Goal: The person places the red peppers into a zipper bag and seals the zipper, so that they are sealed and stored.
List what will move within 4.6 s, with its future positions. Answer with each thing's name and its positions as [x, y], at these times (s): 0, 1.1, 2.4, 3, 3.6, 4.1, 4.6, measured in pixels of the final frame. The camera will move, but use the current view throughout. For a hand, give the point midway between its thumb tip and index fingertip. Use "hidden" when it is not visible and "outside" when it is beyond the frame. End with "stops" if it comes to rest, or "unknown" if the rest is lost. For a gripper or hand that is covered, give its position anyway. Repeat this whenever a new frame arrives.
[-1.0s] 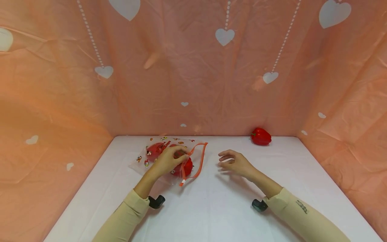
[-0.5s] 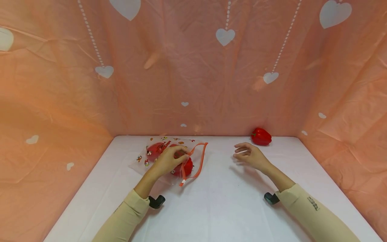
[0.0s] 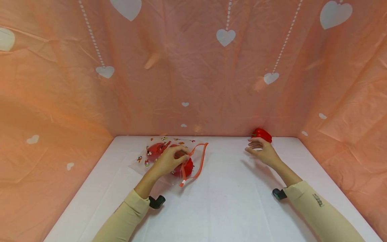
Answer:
red bell pepper: [262, 135] [261, 137] [261, 138] [256, 140] [245, 143] [234, 150] [221, 158]
right hand: [245, 145] [261, 134] [264, 141] [258, 142] [248, 146] [238, 152] [225, 160]

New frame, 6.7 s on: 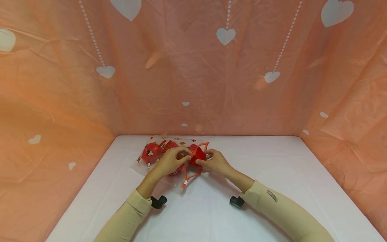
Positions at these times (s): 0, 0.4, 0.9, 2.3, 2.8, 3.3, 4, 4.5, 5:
left hand: [190, 158] [190, 158] [190, 158] [189, 161] [184, 170] [179, 180] [175, 191] [176, 195] [175, 199]
right hand: [197, 159] [196, 156] [196, 155] [199, 168] [195, 177] [191, 186] [184, 192] stops

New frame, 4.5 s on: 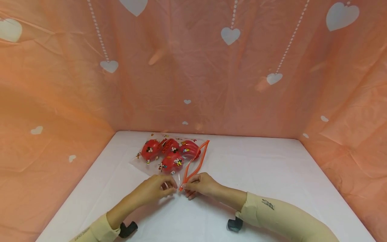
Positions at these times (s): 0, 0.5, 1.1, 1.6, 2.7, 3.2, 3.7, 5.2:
right hand: [180, 188] [181, 189] [180, 189] [178, 188] [175, 188] [176, 188] [179, 184] [190, 163]

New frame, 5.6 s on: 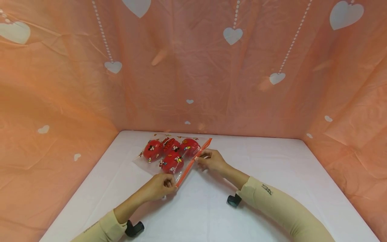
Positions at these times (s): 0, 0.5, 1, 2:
right hand: [194, 160] [196, 157] [199, 152] [204, 143]

